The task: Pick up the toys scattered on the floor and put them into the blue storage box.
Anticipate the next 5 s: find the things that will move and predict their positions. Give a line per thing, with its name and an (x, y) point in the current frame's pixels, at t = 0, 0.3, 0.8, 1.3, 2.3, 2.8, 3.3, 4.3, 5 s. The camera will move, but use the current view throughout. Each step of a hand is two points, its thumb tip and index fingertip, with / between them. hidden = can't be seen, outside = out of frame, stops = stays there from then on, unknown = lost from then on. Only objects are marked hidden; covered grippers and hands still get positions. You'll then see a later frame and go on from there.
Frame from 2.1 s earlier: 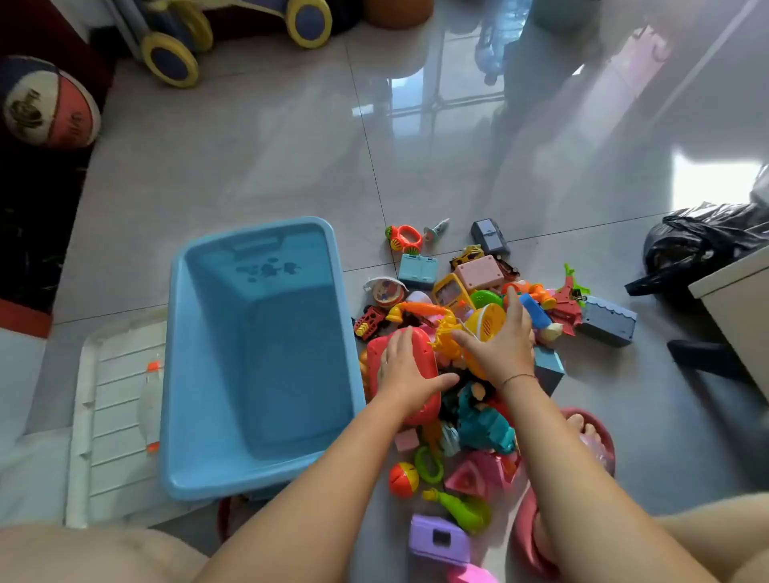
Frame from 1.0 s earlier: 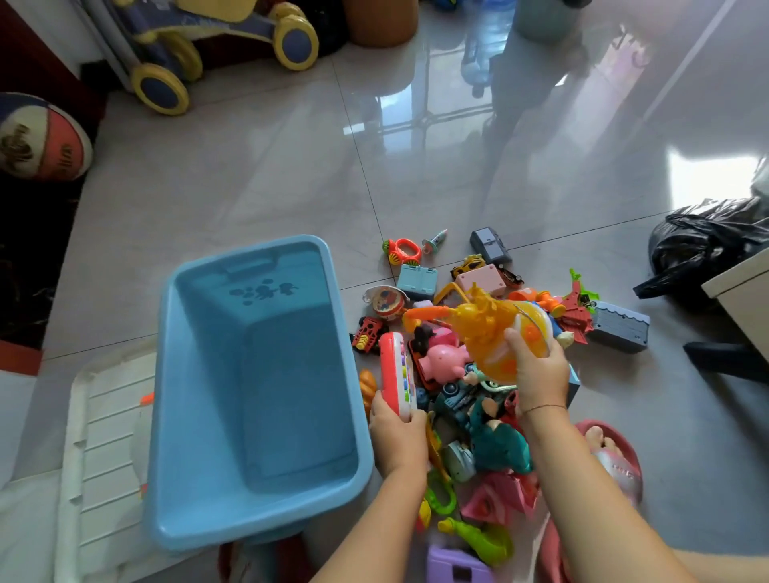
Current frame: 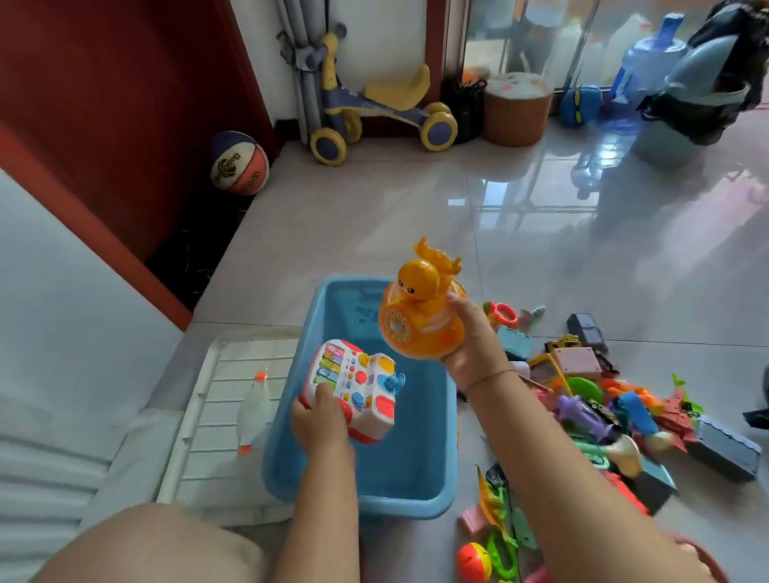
red and white toy piano: (353, 387) (365, 432) (363, 435) (366, 448) stops
yellow roly-poly animal toy: (422, 308) (392, 340) (382, 360) stops
orange and yellow curved toy: hidden hidden (415, 348) (417, 372) (417, 372) (417, 372) (417, 372) hidden hidden
yellow and green toy dinosaur: (490, 500) (490, 500) (490, 500) (490, 500) (477, 489) (498, 393) (365, 382) (379, 400) (379, 400)
teal monkey toy: (586, 513) (586, 513) (586, 513) (586, 513) (569, 508) (565, 409) (409, 410) (429, 364) (429, 364)
small pink block: (473, 521) (473, 521) (473, 521) (473, 521) (473, 521) (473, 521) (484, 503) (506, 466) (358, 393)
red toy horse: (625, 490) (625, 490) (625, 490) (625, 490) (625, 490) (625, 490) (625, 490) (609, 486) (425, 404)
left hand: (322, 386)/(318, 391) (335, 426)/(336, 438) (320, 437)/(337, 434) (412, 377)/(403, 363) (493, 494)/(475, 498) (489, 388)/(493, 389) (351, 372)/(348, 372) (509, 468)/(508, 456) (361, 387)/(335, 375)
right hand: (444, 288)/(437, 286) (402, 328)/(411, 338) (383, 356)/(385, 363) (476, 351)/(470, 341) (553, 522)/(575, 496) (560, 404)/(570, 403) (425, 404)/(440, 389) (595, 472)/(631, 474) (421, 407)/(446, 380)

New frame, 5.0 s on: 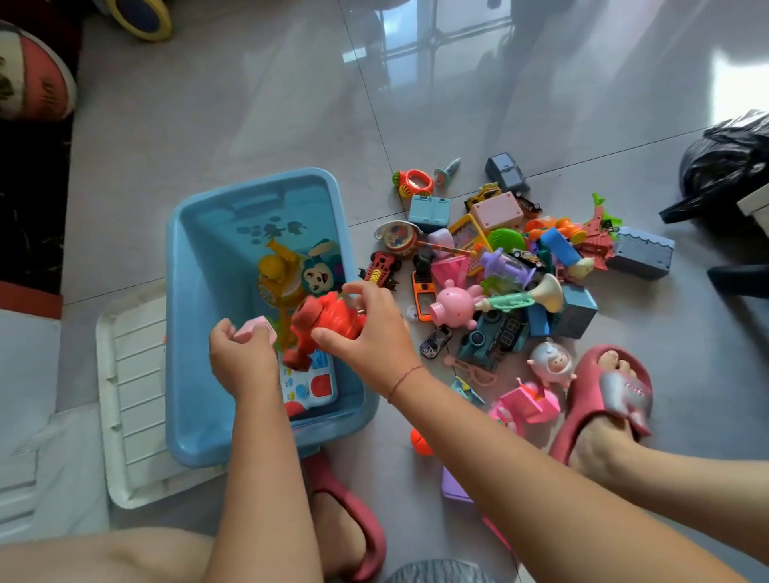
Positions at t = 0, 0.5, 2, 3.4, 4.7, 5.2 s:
small pink block: (256, 331) (280, 364) (280, 364) (280, 364) hidden hidden
red toy horse: (324, 322) (332, 347) stops
ball rattle with green handle: (421, 441) (421, 441) (229, 324) (250, 363) hidden hidden
pink toy cake slice: (519, 406) (515, 406) (306, 327) (283, 411) stops
small pig figure on pink base: (537, 398) hidden hidden (302, 294) (244, 364) (244, 364)
teal toy car: (491, 337) (491, 337) (491, 337) (410, 246) (288, 346) (288, 346)
purple toy box: (455, 486) (455, 486) (455, 486) (455, 486) (466, 457) (469, 361)
pink toy cake slice with topping: (498, 422) (498, 422) (498, 422) (498, 422) (480, 407) (522, 327)
left hand: (255, 324)/(223, 320) (484, 387)/(471, 365) (252, 312)/(202, 322) (331, 282)/(258, 269) (463, 511)/(451, 466) (463, 388)/(441, 353)
right hand: (313, 331)/(341, 288) (500, 417)/(535, 383) (331, 345)/(349, 303) (379, 279)/(454, 218) (474, 427)/(484, 378) (501, 335)/(530, 312)

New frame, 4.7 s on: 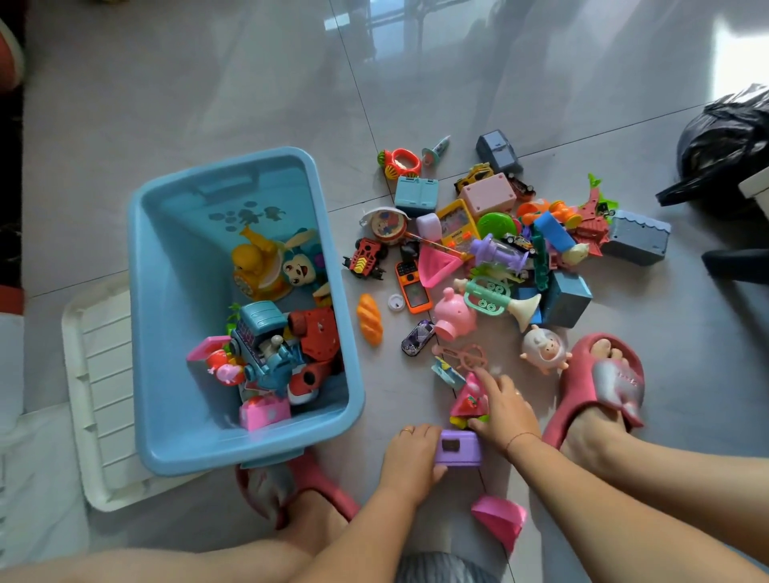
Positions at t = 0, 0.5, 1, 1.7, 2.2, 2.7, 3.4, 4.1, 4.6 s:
purple toy box: (455, 448) (458, 355) (190, 295) (283, 290) stops
pink toy cake slice with topping: (470, 398) (514, 318) (291, 342) (324, 338) stops
green toy horn: (485, 468) (485, 468) (485, 468) (485, 468) (477, 455) (466, 454) (464, 447) (457, 442) (406, 290)
pink toy cake slice: (500, 519) (500, 519) (500, 519) (500, 519) (492, 511) (490, 491) (474, 549) (479, 533) (482, 262)
left hand: (452, 506)/(440, 460) (452, 385)/(429, 348) (205, 307)/(165, 318) (459, 360)/(445, 332) (480, 453)/(492, 399) (457, 468)/(462, 431) (445, 472)/(469, 409) (448, 458)/(447, 425) (427, 298)/(394, 274)
right hand: (463, 420)/(474, 368) (491, 327)/(522, 303) (305, 364)/(299, 308) (471, 432)/(504, 408) (477, 524)/(493, 483) (488, 482)/(508, 479) (461, 522)/(496, 499) (475, 521)/(482, 525) (471, 261)/(487, 237)

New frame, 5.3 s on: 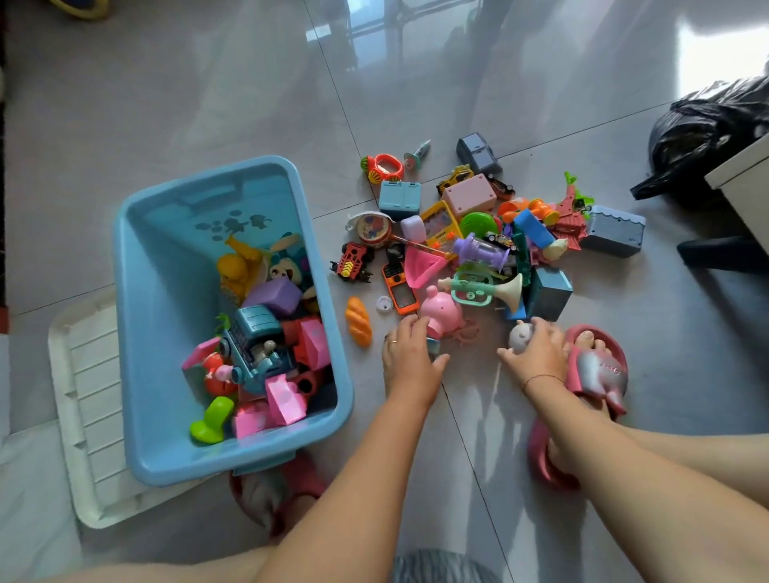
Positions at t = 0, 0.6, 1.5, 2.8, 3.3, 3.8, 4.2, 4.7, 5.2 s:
white round sheep toy: (523, 338) (494, 344) (296, 373) stops
small light teal toy piece: (433, 345) (440, 356) (214, 309) hidden hidden hidden hidden hidden hidden
pink pig head toy: (441, 313) (441, 313) hidden (437, 299) (267, 262) (259, 262) stops
small toy motorcycle: (402, 332) (402, 332) (402, 332) (394, 307) (194, 247) (221, 292) stops
orange toy bread: (358, 321) (358, 321) (358, 321) (358, 321) (358, 321) (358, 321) (370, 318) (352, 251) (206, 260)
purple toy lantern: (482, 252) (482, 252) (482, 252) (482, 252) (482, 252) (482, 252) (435, 273) (409, 229) (362, 252)
left hand: (447, 352)/(428, 316) (428, 355)/(429, 356) (317, 259)/(311, 252) (402, 310)/(383, 297) (184, 244)/(141, 247) (412, 291)/(381, 275) (382, 324)/(356, 314) (370, 244)/(328, 227) (318, 249)/(293, 232)
right hand: (498, 349)/(530, 322) (470, 340)/(504, 327) (379, 321)/(397, 290) (415, 309)/(452, 268) (262, 279)/(295, 201) (450, 315)/(480, 284) (428, 293)/(452, 258) (398, 243)/(429, 204) (430, 301)/(451, 273)

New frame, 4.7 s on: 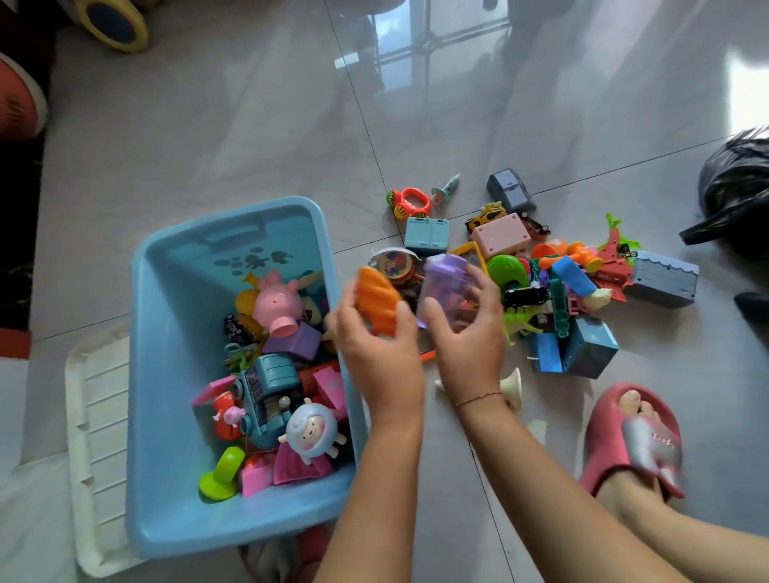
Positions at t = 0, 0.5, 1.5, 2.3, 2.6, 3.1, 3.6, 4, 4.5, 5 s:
orange toy bread: (377, 301) (224, 297) stops
purple toy lantern: (443, 290) (374, 310) (317, 327) stops
mint green toy trumpet: (505, 388) (505, 388) (465, 355) (207, 365) (215, 353) stops
pink toy glasses: hidden hidden (481, 407) (269, 371) (260, 341) (260, 341) (260, 341) hidden hidden hidden
red and black toy truck: (374, 302) (374, 302) (374, 302) (374, 302) (374, 302) (372, 295) (420, 313) (170, 302) (236, 320) (236, 320)
pink toy cake slice: (443, 307) (443, 307) (443, 307) (443, 307) (443, 307) (438, 315) (476, 305) (288, 269) (250, 352) (250, 352)
left hand: (398, 300)/(353, 279) (342, 307)/(316, 286) (458, 377)/(453, 375) (189, 358)/(158, 371) (422, 288)/(396, 260) (389, 317)/(375, 273) (431, 325)/(400, 292) (209, 304)/(126, 292) (450, 303)/(428, 273) (432, 334)/(410, 323)
right hand: (428, 299)/(464, 259) (458, 354)/(482, 322) (492, 406)/(508, 398) (325, 370)/(342, 340) (450, 310)/(463, 291) (462, 312)/(458, 301) (497, 313)/(496, 302) (327, 262)/(312, 242) (445, 311)/(450, 300) (441, 308)/(442, 314)

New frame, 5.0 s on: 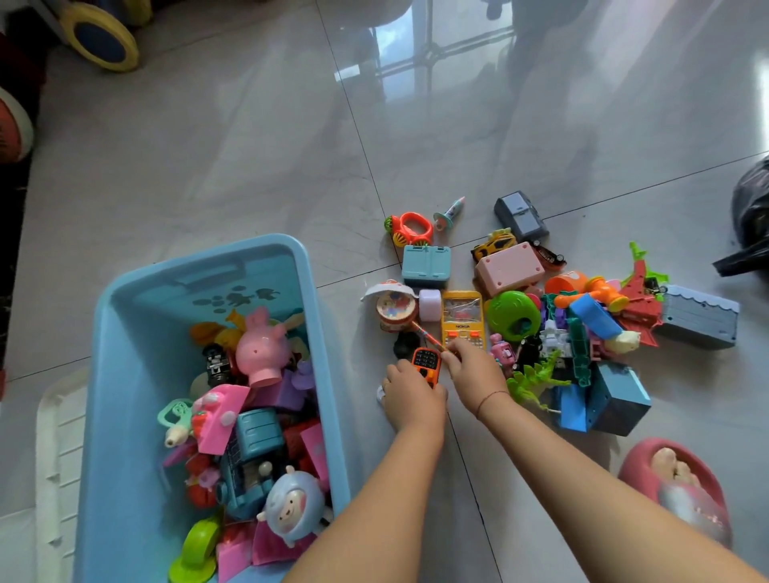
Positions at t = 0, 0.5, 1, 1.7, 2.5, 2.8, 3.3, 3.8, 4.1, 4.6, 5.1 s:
orange toy phone: (424, 367) (204, 331) (191, 379) (191, 379) (191, 379) (191, 379) (191, 379) (191, 379) hidden hidden hidden
rattle drum on a stick: (396, 308) (268, 272) (308, 418) stops
white toy with orange lion print: (388, 290) (388, 290) (388, 290) (405, 314) (114, 374) (154, 385) hidden hidden hidden hidden hidden
lilac round roll: (429, 304) (429, 304) (429, 304) (430, 329) (293, 367) (290, 388) (286, 416) stops
small black animal figure: (406, 344) (406, 344) (406, 344) (406, 344) (406, 344) (406, 344) (425, 354) (399, 304) (115, 362) (178, 377) (178, 377)
yellow handheld water game: (463, 319) (463, 319) (463, 319) (463, 319) (463, 319) (463, 319) (461, 327) (467, 293) (264, 360) (260, 460) (260, 460)
left hand: (435, 379)/(410, 366) (237, 338)/(175, 337) (360, 324)/(323, 298) (398, 326)/(389, 296) (116, 365)/(107, 366) (277, 308)/(226, 283) (435, 361)/(418, 339) (417, 305)/(385, 282) (127, 349)/(80, 357) (453, 346)/(403, 305) (395, 393)/(388, 381)
right hand: (445, 351)/(446, 357) (343, 382)/(336, 385) (398, 361)/(413, 343) (432, 339)/(427, 306) (242, 421)/(277, 335) (358, 359)/(381, 318) (442, 344)/(483, 308) (434, 311)/(489, 263) (217, 430)/(265, 315) (461, 377)/(476, 334) (474, 398)/(478, 383)

